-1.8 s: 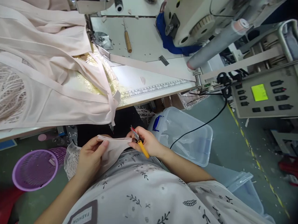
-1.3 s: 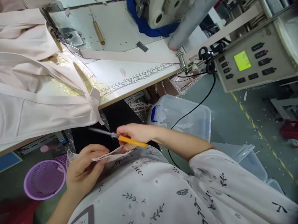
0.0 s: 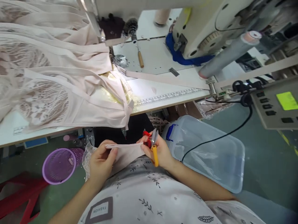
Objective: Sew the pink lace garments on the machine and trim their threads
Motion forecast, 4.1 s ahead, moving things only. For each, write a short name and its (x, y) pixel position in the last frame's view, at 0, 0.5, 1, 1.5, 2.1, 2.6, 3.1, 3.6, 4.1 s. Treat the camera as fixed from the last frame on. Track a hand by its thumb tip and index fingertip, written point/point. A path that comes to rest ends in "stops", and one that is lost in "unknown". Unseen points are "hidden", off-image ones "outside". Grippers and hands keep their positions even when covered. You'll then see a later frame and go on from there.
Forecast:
red and yellow scissors: (153, 144) (146, 150) (144, 152) (158, 150) (151, 134) (151, 146) (158, 147) (161, 155) (161, 155)
pink lace garment: (116, 157) (117, 159) (117, 167) (123, 164) (118, 157) (115, 155) (108, 158) (104, 158) (105, 158)
left hand: (115, 147)/(116, 149) (116, 153)/(117, 139) (129, 147)/(127, 151) (127, 148)/(124, 153) (136, 142)/(136, 146) (131, 140)/(131, 144) (137, 146)/(137, 151) (135, 142)/(135, 148) (135, 143)/(136, 149)
right hand: (138, 148)/(145, 143) (135, 153)/(142, 147) (132, 161)/(141, 149) (141, 159)/(146, 150) (136, 145)/(145, 134) (138, 151)/(149, 144) (157, 167)/(155, 152) (152, 171)/(163, 154) (151, 166)/(164, 155)

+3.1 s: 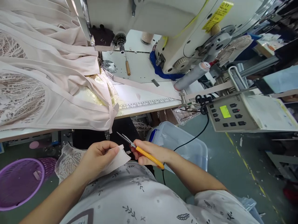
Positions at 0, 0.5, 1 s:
red and yellow scissors: (140, 150) (142, 158) (143, 158)
right hand: (138, 168)/(137, 155) (133, 173)/(144, 157) (132, 169)/(145, 158)

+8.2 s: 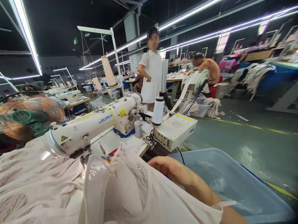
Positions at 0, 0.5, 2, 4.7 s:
pink lace garment: (135, 193) (186, 189) (252, 108) hidden
right hand: (167, 166)/(144, 170) (236, 193)/(222, 185) (262, 88)/(264, 86) outside

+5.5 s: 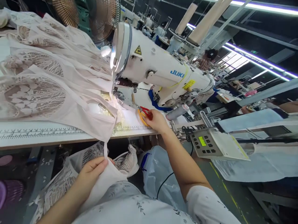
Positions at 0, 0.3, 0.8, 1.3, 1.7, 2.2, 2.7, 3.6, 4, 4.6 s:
red and yellow scissors: (142, 113) (147, 153) (129, 158) (136, 154) (143, 167) (138, 166) (135, 164) (143, 163) (153, 159) (152, 158)
pink lace garment: (95, 174) (81, 182) (72, 188) (80, 173) (106, 168) (107, 166) (105, 166) (126, 167) (135, 170) (123, 170)
left hand: (110, 160)/(112, 165) (109, 164)/(101, 176) (104, 170)/(97, 180) (111, 168)/(113, 179) (128, 159)/(129, 160) (129, 157)/(127, 160) (131, 159)/(128, 157) (123, 158)/(122, 159) (129, 160)/(130, 163) (122, 157)/(122, 159)
right hand: (145, 119)/(147, 115) (152, 167)/(140, 159) (124, 178)/(131, 162) (133, 171)/(131, 159) (134, 171)/(139, 167) (135, 163)/(138, 161) (132, 161)/(136, 159) (139, 162)/(139, 160) (153, 162)/(144, 152) (144, 155)/(144, 156)

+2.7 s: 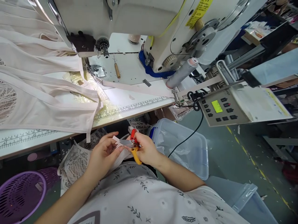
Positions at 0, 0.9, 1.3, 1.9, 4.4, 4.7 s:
red and yellow scissors: (133, 147) (149, 148) (166, 151) (151, 150) hidden (93, 172)
pink lace garment: (93, 162) (113, 160) (115, 169) (107, 167) (35, 190) (82, 179)
left hand: (122, 147)/(120, 145) (107, 152)/(107, 154) (104, 160)/(106, 164) (103, 153)/(105, 154) (50, 207)/(88, 160) (69, 185)/(86, 174)
right hand: (126, 148)/(130, 145) (129, 152)/(132, 147) (139, 155)/(131, 141) (132, 143)/(134, 143) unknown

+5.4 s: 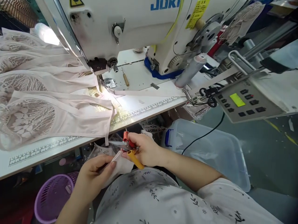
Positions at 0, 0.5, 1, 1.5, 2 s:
red and yellow scissors: (129, 149) (130, 156) (136, 158) (145, 158) (148, 157)
pink lace garment: (114, 165) (105, 158) (112, 165) (112, 165) (115, 164)
left hand: (115, 161)/(120, 162) (119, 160)/(124, 160) (114, 161)/(117, 163) (117, 157)/(110, 145) (119, 155)/(114, 144)
right hand: (122, 158)/(126, 150) (127, 160)/(131, 158) (128, 163)/(135, 161) (142, 178)/(148, 158) (143, 176)/(153, 158)

